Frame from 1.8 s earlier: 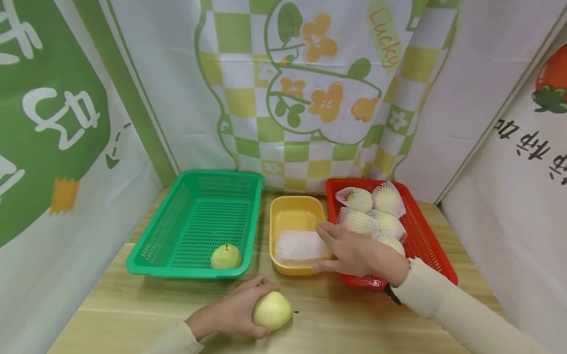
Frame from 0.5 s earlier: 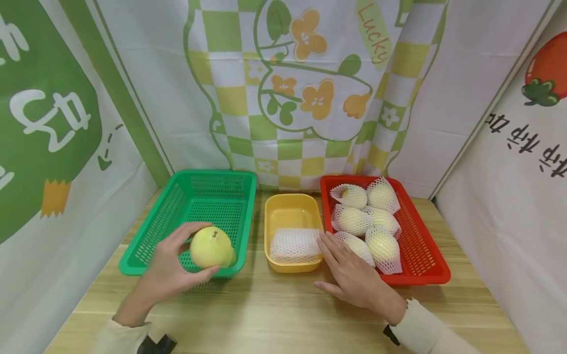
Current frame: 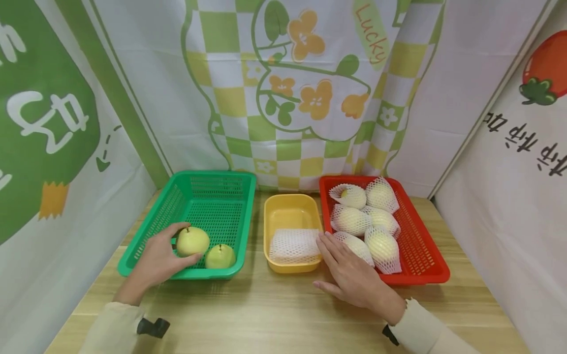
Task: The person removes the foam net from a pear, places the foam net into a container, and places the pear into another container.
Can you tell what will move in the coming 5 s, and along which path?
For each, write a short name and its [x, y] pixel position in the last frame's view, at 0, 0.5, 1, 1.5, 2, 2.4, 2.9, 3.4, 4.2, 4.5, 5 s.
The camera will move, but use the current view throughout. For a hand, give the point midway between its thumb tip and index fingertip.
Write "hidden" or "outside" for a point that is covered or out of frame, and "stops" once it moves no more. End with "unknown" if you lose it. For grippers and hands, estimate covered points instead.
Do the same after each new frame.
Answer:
yellow-green pear: [192, 243] [194, 254] [194, 256] [192, 256] [187, 258] stops
yellow-green pear: [357, 248] [357, 248] [357, 248] [357, 248] [357, 248] [357, 248] [357, 248] [350, 249] [348, 248] [349, 237] [333, 230]
white foam net: [356, 247] [356, 247] [356, 247] [356, 247] [356, 247] [356, 247] [356, 247] [347, 247] [344, 247] [346, 235] [330, 228]
left hand: [192, 238] [192, 251] [191, 253] [194, 243] [236, 250] [247, 258] stops

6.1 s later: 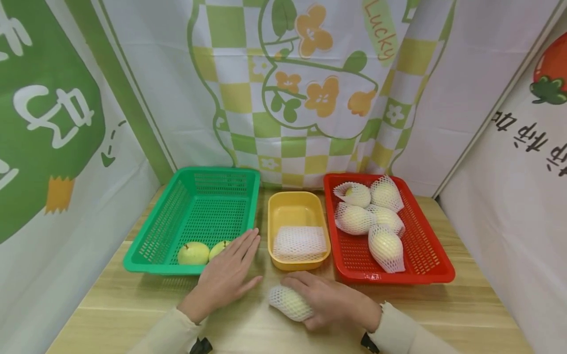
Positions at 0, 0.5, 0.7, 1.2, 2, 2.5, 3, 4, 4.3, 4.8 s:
yellow-green pear: [293, 303] [298, 300] [301, 299] [302, 302] [301, 302] [301, 302] [297, 302] [285, 302] [278, 300] [272, 300]
white foam net: [291, 303] [294, 300] [296, 300] [298, 303] [297, 302] [297, 302] [295, 301] [293, 302] [298, 303] [309, 311]
right hand: [286, 298] [284, 294] [291, 293] [293, 299] [290, 299] [286, 299] [289, 297] [285, 303] [297, 304] [309, 309]

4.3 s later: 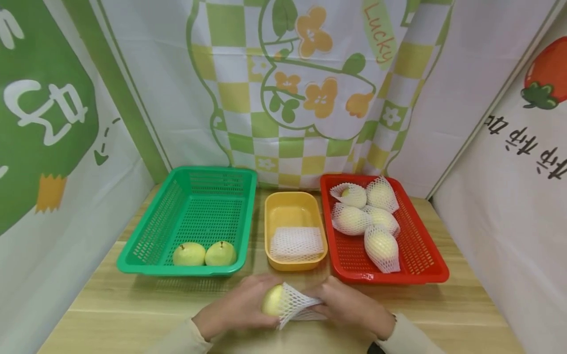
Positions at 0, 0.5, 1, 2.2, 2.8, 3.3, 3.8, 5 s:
white foam net: [295, 304] [307, 312] [310, 275] [288, 218] [286, 231] [286, 233] [294, 221] [294, 221]
right hand: [294, 304] [307, 309] [312, 270] [292, 215] [284, 230] [286, 233] [294, 227] [306, 255]

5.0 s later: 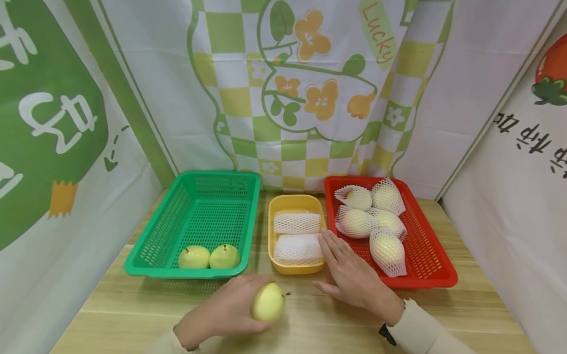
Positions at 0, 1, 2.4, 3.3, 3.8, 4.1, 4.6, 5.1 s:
yellow-green pear: [268, 302] [174, 229] [181, 238] stops
white foam net: [388, 253] [388, 253] [388, 253] [388, 253] [388, 253] [388, 253] [379, 245] [383, 249]
left hand: [266, 299] [177, 224] [180, 233] [249, 256] [253, 261] [253, 261] unknown

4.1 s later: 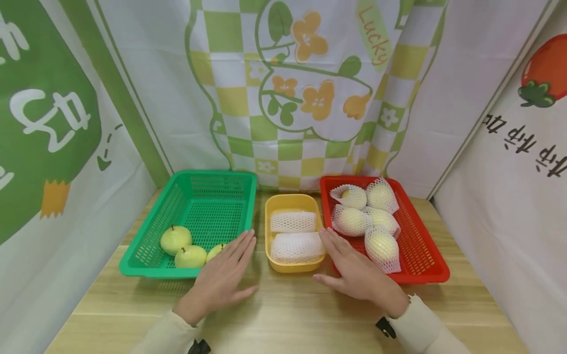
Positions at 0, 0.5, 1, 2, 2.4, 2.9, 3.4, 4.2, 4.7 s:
yellow-green pear: [381, 246] [379, 241] [379, 242] [376, 235] [367, 224] [338, 231] [294, 279] [295, 300] [301, 302]
white foam net: [382, 249] [376, 241] [379, 246] [375, 237] [367, 225] [336, 231] [292, 278] [295, 301] [301, 303]
right hand: [310, 251] [356, 237] [369, 245] [367, 242] [356, 226] [324, 232] [289, 275] [291, 295] [295, 298]

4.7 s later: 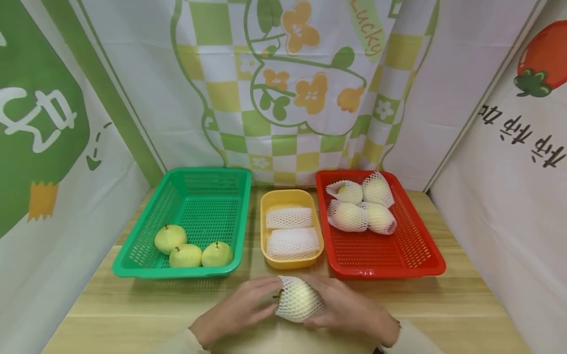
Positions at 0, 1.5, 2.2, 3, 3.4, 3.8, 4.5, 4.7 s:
yellow-green pear: [297, 299] [281, 300] [271, 298] stops
white foam net: [297, 300] [289, 299] [288, 296] [303, 264] [295, 220] [289, 197] [284, 227] [283, 227]
left hand: [276, 294] [274, 297] [269, 299] [265, 295] stops
right hand: [292, 295] [281, 298] [289, 300] [309, 263] [299, 221] [289, 201] [282, 236] [284, 236]

